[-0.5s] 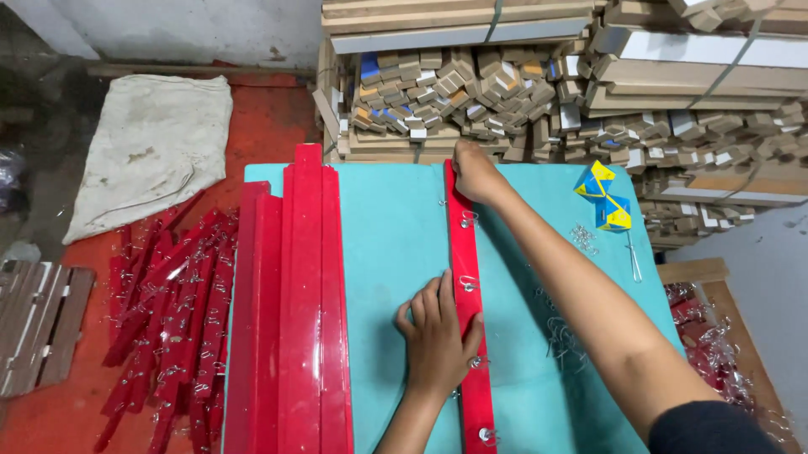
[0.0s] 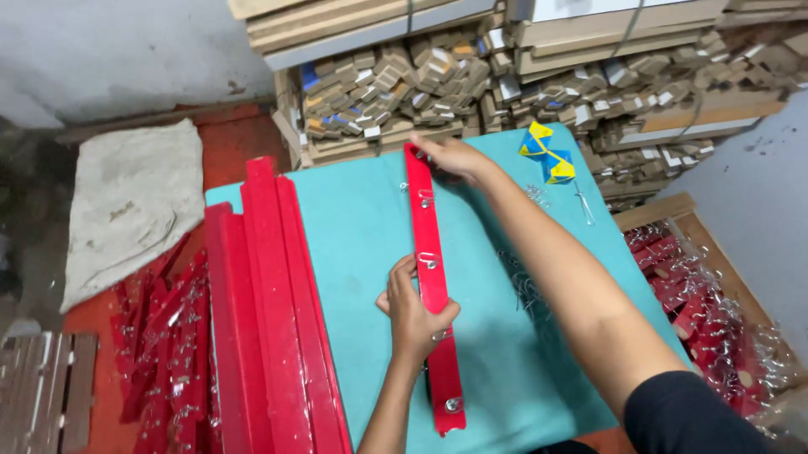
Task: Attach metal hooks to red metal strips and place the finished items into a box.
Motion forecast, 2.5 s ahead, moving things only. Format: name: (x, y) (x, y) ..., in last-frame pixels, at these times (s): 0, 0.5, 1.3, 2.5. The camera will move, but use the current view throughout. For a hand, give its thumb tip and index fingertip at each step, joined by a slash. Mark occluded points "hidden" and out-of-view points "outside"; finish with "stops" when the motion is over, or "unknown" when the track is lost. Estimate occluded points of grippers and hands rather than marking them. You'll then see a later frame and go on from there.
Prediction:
red strip with metal hooks: (433, 288) (538, 253) (756, 321) hidden
left hand: (446, 305)/(420, 264) (471, 294)/(484, 288) (752, 327)/(747, 332) (733, 315)/(744, 301)
right hand: (411, 133)/(425, 150) (619, 112)/(614, 135) outside (708, 290)/(689, 281)

